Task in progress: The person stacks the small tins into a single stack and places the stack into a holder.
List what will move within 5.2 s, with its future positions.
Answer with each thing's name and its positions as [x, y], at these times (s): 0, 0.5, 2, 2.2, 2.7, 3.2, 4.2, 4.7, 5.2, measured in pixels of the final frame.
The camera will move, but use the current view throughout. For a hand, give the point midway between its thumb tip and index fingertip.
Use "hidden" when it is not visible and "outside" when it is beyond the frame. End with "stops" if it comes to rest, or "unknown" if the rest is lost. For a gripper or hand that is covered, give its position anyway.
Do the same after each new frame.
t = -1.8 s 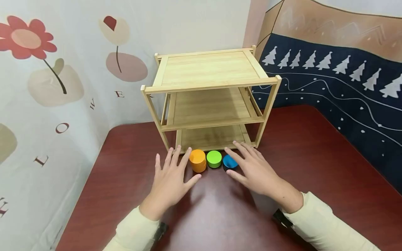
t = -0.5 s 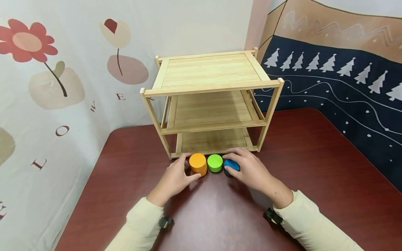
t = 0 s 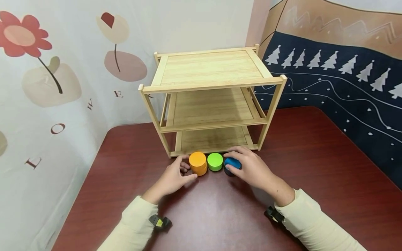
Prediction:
right hand: [220, 161] [220, 163] [223, 169] stops

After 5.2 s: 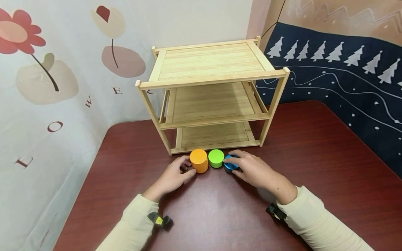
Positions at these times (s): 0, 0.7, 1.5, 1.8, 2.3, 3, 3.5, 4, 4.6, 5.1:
blue tin: [231, 164] [231, 164] [231, 165] [231, 165] [229, 167] [226, 167] [224, 166] [221, 164] [217, 162] [215, 161]
right hand: [223, 167] [223, 168] [223, 168] [222, 169] [220, 171] [216, 172] [214, 170] [211, 169] [207, 167] [205, 167]

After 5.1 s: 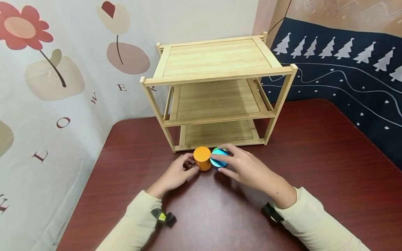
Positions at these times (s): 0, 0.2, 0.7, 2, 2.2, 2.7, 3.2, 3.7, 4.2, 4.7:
blue tin: [219, 159] [219, 158] [214, 156] [209, 152] [207, 151] [204, 148] [201, 149] stops
right hand: [209, 165] [208, 164] [204, 161] [199, 156] [196, 155] [194, 152] [191, 152] stops

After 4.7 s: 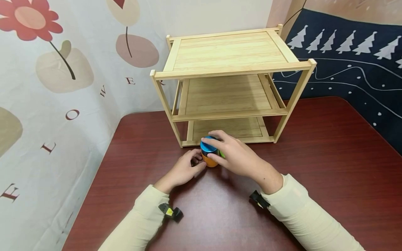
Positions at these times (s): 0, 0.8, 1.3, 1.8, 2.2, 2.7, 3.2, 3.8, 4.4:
right hand: [199, 148] [202, 147] [211, 147] [215, 145] [217, 145] [218, 147] [217, 148] [216, 150] [216, 151]

